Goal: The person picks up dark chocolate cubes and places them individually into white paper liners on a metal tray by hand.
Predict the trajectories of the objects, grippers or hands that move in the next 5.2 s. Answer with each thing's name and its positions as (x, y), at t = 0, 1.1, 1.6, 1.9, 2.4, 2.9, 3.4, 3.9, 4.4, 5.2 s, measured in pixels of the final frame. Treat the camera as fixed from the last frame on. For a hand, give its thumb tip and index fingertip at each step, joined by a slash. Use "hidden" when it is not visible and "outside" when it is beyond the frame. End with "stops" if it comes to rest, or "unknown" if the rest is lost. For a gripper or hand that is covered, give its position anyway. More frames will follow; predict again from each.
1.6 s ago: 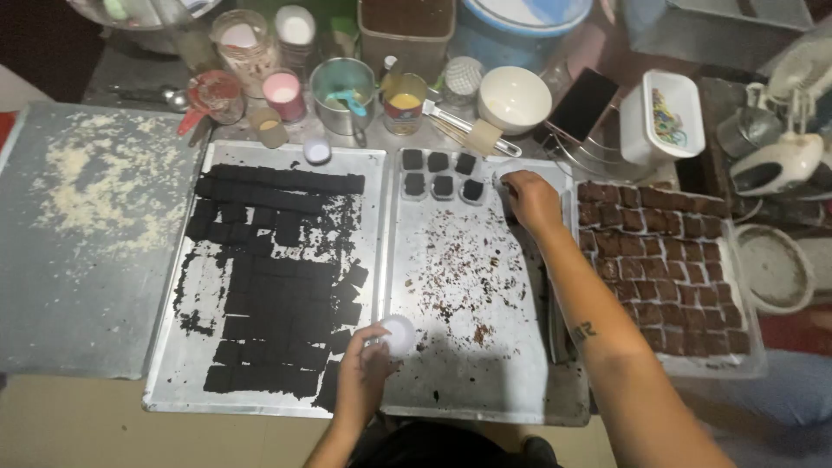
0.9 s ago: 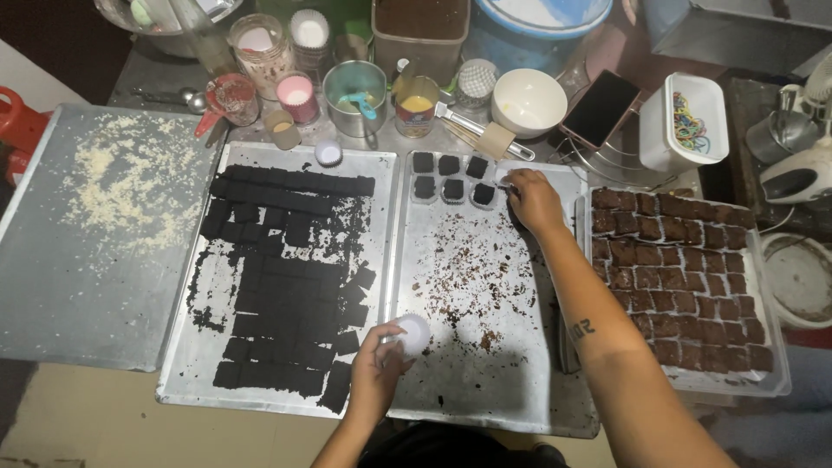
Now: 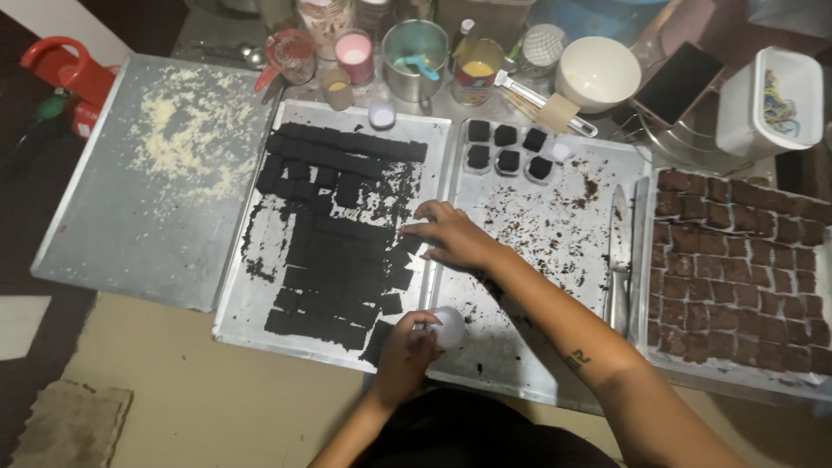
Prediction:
stack of white paper liners: (446, 326) (440, 320) (451, 317) (453, 316) (444, 317) (444, 309) (460, 274) (468, 282) (474, 285) (477, 283)
dark chocolate cube: hidden (443, 198) (572, 136) (570, 149) (557, 153) (565, 150) stops
left hand: (435, 337)/(437, 325) (426, 332)/(429, 318) (444, 331)/(443, 316) (440, 329)/(442, 314) (432, 331)/(433, 315) (434, 323)/(431, 302) (455, 286)/(453, 268) (458, 298)/(460, 271) (460, 304)/(462, 272) (465, 305)/(469, 275)
right hand: (430, 253)/(400, 231) (437, 216)/(445, 192) (562, 143)/(583, 137) (560, 161)/(579, 151) (551, 168)/(558, 146) (557, 161)/(571, 127) (481, 296)/(474, 282) (478, 293)/(472, 279) (480, 291)/(475, 282) (485, 300)/(478, 290)

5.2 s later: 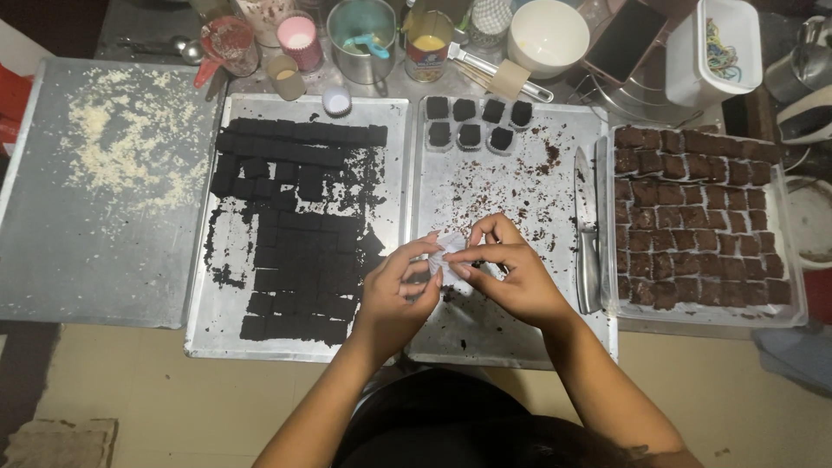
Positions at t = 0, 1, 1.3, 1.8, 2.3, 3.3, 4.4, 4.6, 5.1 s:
stack of white paper liners: (447, 257) (452, 250) (416, 260) (402, 269) (400, 272) (380, 306) (388, 299) (413, 288) (436, 279)
white paper liner: hidden (502, 228) (551, 164) (529, 143) (528, 144) (525, 137) stops
dark chocolate cube: hidden hidden hidden hidden hidden hidden (366, 162) (450, 152) (540, 133)
left hand: (438, 281)/(438, 250) (436, 258)/(435, 240) (403, 268)/(399, 254) (390, 284)/(387, 265) (388, 286)/(386, 269) (368, 322)/(366, 306) (374, 312)/(374, 299) (398, 299)/(399, 286) (423, 291)/(423, 274)
right hand: (457, 274)/(448, 265) (527, 225)/(517, 217) (546, 173)/(544, 162) (539, 164)/(530, 152) (539, 160)/(533, 152) (348, 199)/(325, 185) (369, 178)/(373, 161) (457, 154)/(458, 141) (531, 139)/(553, 130)

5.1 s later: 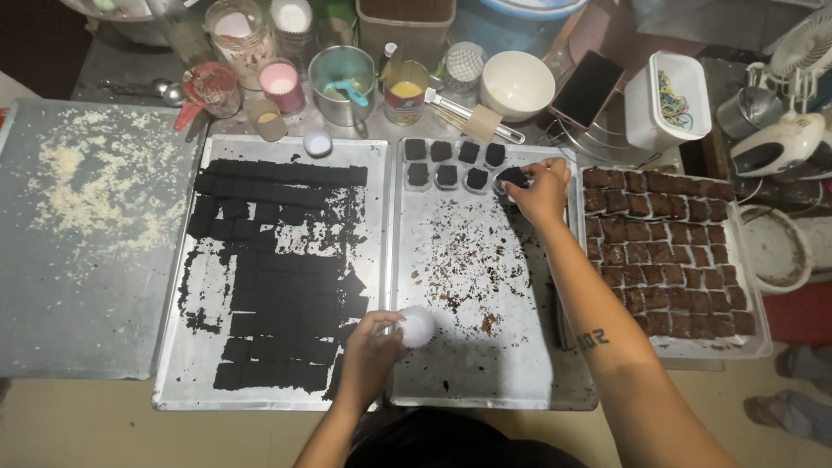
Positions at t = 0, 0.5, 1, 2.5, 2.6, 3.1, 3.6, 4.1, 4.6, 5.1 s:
stack of white paper liners: (415, 326) (413, 324) (420, 311) (440, 292) (441, 292) (424, 293) (392, 306) (390, 307) (389, 308) (379, 338)
white paper liner: hidden hidden hidden (447, 288) (451, 287) (517, 246) (530, 160) (522, 157) (520, 152) (523, 158)
left hand: (402, 339)/(402, 322) (402, 340)/(399, 320) (405, 327)/(403, 305) (433, 309)/(427, 273) (431, 304)/(423, 269) (413, 305)/(401, 278) (382, 324)/(370, 293) (379, 324)/(366, 295) (379, 324)/(366, 296) (370, 352)/(356, 327)
right hand: (503, 183)/(524, 175) (497, 191)/(506, 168) (508, 193)/(511, 168) (454, 301)/(452, 289) (461, 297)/(456, 288) (537, 243)/(538, 240) (534, 171)/(533, 166) (530, 174)/(521, 167) (537, 158)/(523, 143) (343, 232)/(331, 216)

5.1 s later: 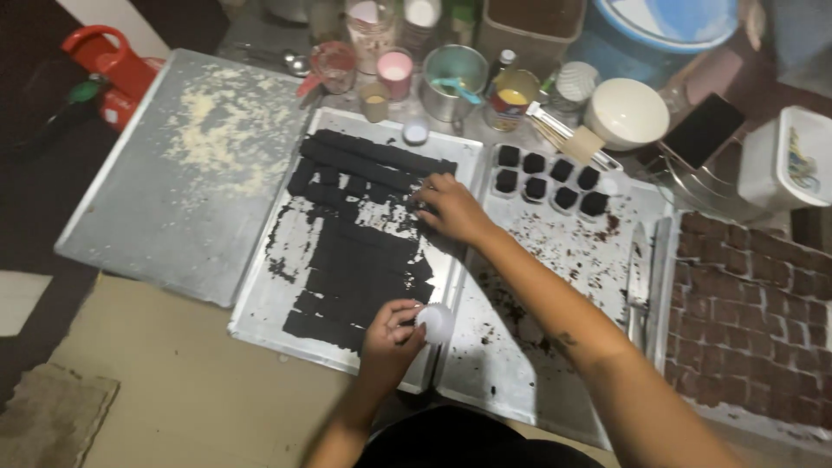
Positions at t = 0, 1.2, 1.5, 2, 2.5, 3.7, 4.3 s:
stack of white paper liners: (434, 322) (446, 312) (468, 314) (463, 313) (468, 314) (499, 293) (500, 293)
dark chocolate cube: hidden (580, 195) (641, 178) (615, 184) (617, 185) (622, 180) (622, 180)
left hand: (423, 333)/(415, 307) (433, 321)/(430, 296) (453, 325)/(451, 294) (451, 325)/(445, 296) (455, 329)/(450, 296) (499, 320)/(484, 269) (496, 316)/(488, 265)
right hand: (422, 217)/(416, 200) (580, 194)/(581, 193) (634, 189)/(651, 177) (608, 194)/(624, 181) (613, 198)/(627, 178) (509, 314)/(500, 299) (506, 312)/(500, 303)

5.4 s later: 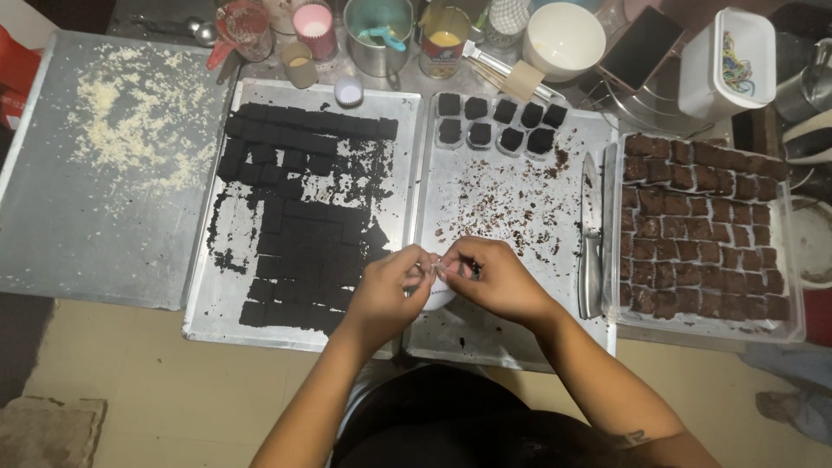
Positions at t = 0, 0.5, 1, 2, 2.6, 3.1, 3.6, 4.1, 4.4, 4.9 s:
stack of white paper liners: (437, 285) (442, 298) (416, 285) (378, 295) (335, 317) (311, 324) (326, 311) (377, 289) (383, 290) (393, 279)
white paper liner: hidden (450, 275) (530, 197) (445, 166) (454, 164) stops
dark chocolate cube: (294, 161) (294, 161) (294, 161) (294, 161) (294, 161) (306, 155) (318, 150) (462, 149) (462, 158) (460, 159)
left hand: (431, 280)/(433, 269) (447, 298)/(448, 278) (407, 275)/(414, 263) (370, 289)/(367, 280) (325, 308)/(322, 302) (301, 314)/(296, 307) (316, 299)/(311, 294) (372, 280)/(370, 272) (376, 282)/(373, 273) (384, 265)/(386, 258)
right hand: (445, 279)/(447, 273) (458, 286)/(457, 286) (545, 198)/(547, 197) (458, 163)/(467, 166) (324, 186)/(302, 165) (309, 180)/(302, 151) (314, 165)/(318, 144) (465, 162)/(477, 143) (466, 172)/(470, 151) (467, 163)/(472, 144)

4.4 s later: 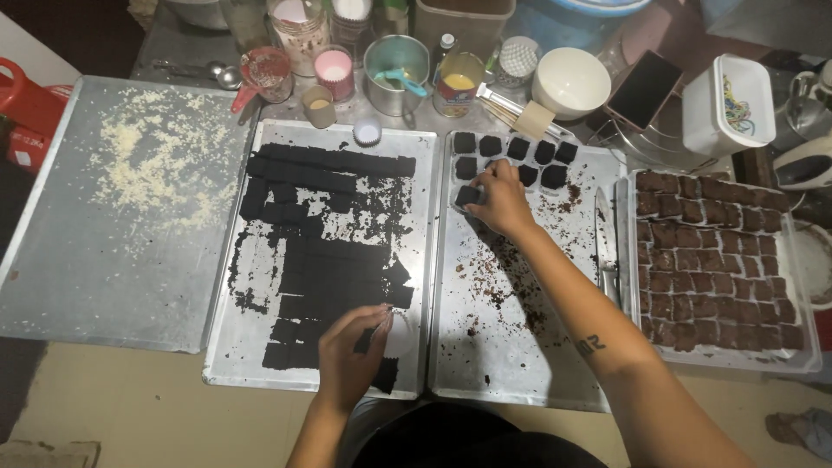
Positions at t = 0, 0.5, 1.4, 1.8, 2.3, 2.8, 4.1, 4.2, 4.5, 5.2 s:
stack of white paper liners: (397, 334) (406, 321) (445, 291) (454, 293) (447, 298) (407, 320) (350, 355) (338, 358) (338, 352) (368, 326)
white paper liner: hidden hidden hidden (461, 289) (470, 282) (500, 199) (491, 203) stops
dark chocolate cube: (341, 203) (341, 203) (341, 203) (341, 203) (341, 203) (341, 203) (341, 203) (341, 203) (333, 215) (412, 194)
left hand: (389, 326)/(387, 317) (396, 307)/(397, 300) (418, 286)/(433, 271) (449, 308)/(447, 276) (432, 299)/(441, 282) (410, 317)/(411, 300) (349, 351)/(352, 339) (339, 355)/(342, 342) (339, 350)/(344, 337) (367, 324)/(371, 313)
right hand: (472, 209)/(476, 189) (473, 201)/(477, 183) (457, 315)/(456, 313) (464, 316)/(470, 309) (490, 273)/(489, 285) (502, 216)/(505, 212) (347, 212)/(336, 188) (344, 215)/(337, 192) (343, 224)/(337, 201) (411, 210)/(420, 187)

